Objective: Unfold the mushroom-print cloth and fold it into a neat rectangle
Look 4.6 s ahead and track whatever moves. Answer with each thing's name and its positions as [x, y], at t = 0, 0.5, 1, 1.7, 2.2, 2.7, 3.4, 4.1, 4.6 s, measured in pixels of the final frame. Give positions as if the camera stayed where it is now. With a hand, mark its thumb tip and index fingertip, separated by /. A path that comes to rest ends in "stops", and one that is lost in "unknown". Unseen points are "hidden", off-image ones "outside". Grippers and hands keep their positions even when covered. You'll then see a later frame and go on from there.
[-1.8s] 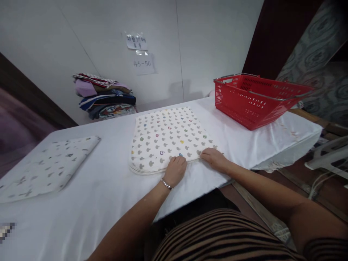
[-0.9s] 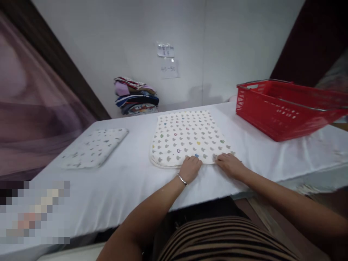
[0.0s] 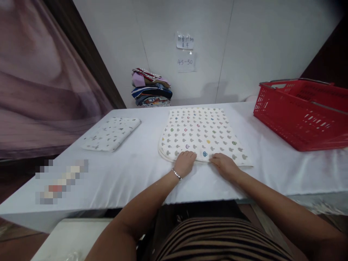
left hand: [191, 159]/[195, 159] [189, 159]/[193, 159] [193, 159]/[196, 160] [193, 162]/[194, 165] [193, 162]/[194, 164] [192, 162]/[193, 164] [197, 161]/[200, 162] [199, 159]/[202, 157] [199, 159]/[203, 158]
right hand: [212, 161]/[209, 164] [213, 159]/[208, 160] [213, 159]/[208, 160] [213, 162]/[208, 161] [211, 162]/[209, 163] [210, 162]/[211, 164] [217, 162]/[209, 164] [238, 161]/[232, 156] [250, 164]/[247, 157]

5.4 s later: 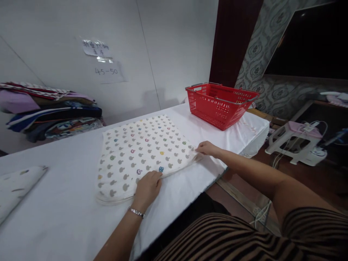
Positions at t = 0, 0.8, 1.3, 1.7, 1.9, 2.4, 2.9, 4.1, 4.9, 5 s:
white mushroom-print cloth: [143, 152] [143, 152] [144, 152] [147, 153] [153, 153] stops
left hand: [159, 179]/[162, 176] [159, 180]/[163, 177] [159, 180]/[164, 178] [163, 184]/[168, 183] [166, 185]/[168, 186] [168, 185]/[169, 185] [167, 185]/[167, 183] [126, 206]/[134, 198] [136, 198]/[137, 200] [134, 198]/[136, 200]
right hand: [196, 151]/[200, 153] [199, 157]/[203, 158] [199, 150]/[201, 150] [204, 153]/[203, 152] [204, 156]/[205, 155] [188, 172]/[186, 171] [172, 185]/[171, 185] [171, 181]/[168, 184] stops

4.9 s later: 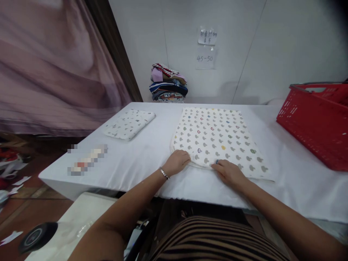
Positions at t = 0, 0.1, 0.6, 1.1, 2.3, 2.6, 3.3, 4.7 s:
left hand: [190, 160]/[189, 162] [190, 159]/[189, 161] [188, 165]/[188, 163] [187, 161]/[188, 161] [185, 156]/[187, 159] [187, 152]/[188, 154] [190, 158]/[191, 159] [180, 159]/[186, 160]
right hand: [218, 170]/[213, 169] [219, 170]/[213, 169] [219, 170]/[213, 169] [219, 170]/[213, 169] [218, 163]/[212, 163] [219, 157]/[213, 156] [220, 160]/[215, 161] [217, 169]/[215, 171]

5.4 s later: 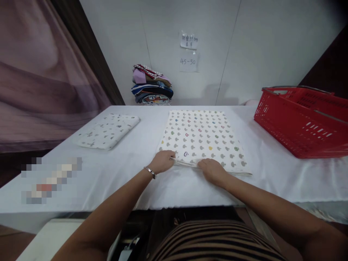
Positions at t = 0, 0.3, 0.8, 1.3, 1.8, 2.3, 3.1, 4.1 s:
left hand: [171, 160]/[174, 161] [171, 165]/[180, 159] [175, 169]/[175, 168] [175, 163]/[176, 165] [176, 169]/[176, 170] [175, 167]/[176, 168] [180, 168]/[179, 168] [179, 172]/[179, 171]
right hand: [206, 168]/[201, 169] [207, 167]/[200, 165] [204, 172]/[201, 171] [199, 170]/[200, 171] [199, 172]/[200, 174] [203, 174]/[201, 174] [198, 168]/[196, 167] [199, 172]/[197, 174]

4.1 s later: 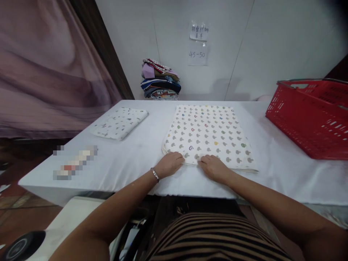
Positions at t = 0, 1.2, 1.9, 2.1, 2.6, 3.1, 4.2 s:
left hand: [183, 164]/[183, 163] [186, 161]/[185, 163] [184, 157]/[185, 157] [184, 153]/[184, 154] [187, 163]/[187, 163] [189, 162]/[192, 163] [187, 161]/[188, 164]
right hand: [203, 165]/[201, 167] [202, 164]/[202, 167] [207, 162]/[200, 162] [207, 158]/[202, 158] [204, 160]/[205, 165] [203, 161]/[204, 164] [205, 164]/[207, 168]

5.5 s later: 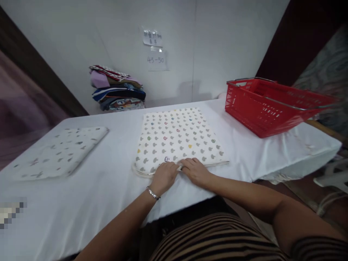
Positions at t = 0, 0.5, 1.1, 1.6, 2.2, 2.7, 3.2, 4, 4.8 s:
left hand: [178, 170]/[178, 170] [177, 169]/[178, 168] [178, 172]/[179, 172] [178, 172]/[179, 171] [178, 172]/[180, 172] [180, 172]/[183, 170] [195, 172]/[200, 169] [194, 166]/[198, 163] [195, 170]/[199, 166]
right hand: [183, 172]/[184, 172] [189, 168]/[188, 168] [196, 168]/[195, 167] [203, 166]/[202, 167] [211, 164]/[211, 165] [219, 168]/[216, 169] [220, 171]/[218, 170] stops

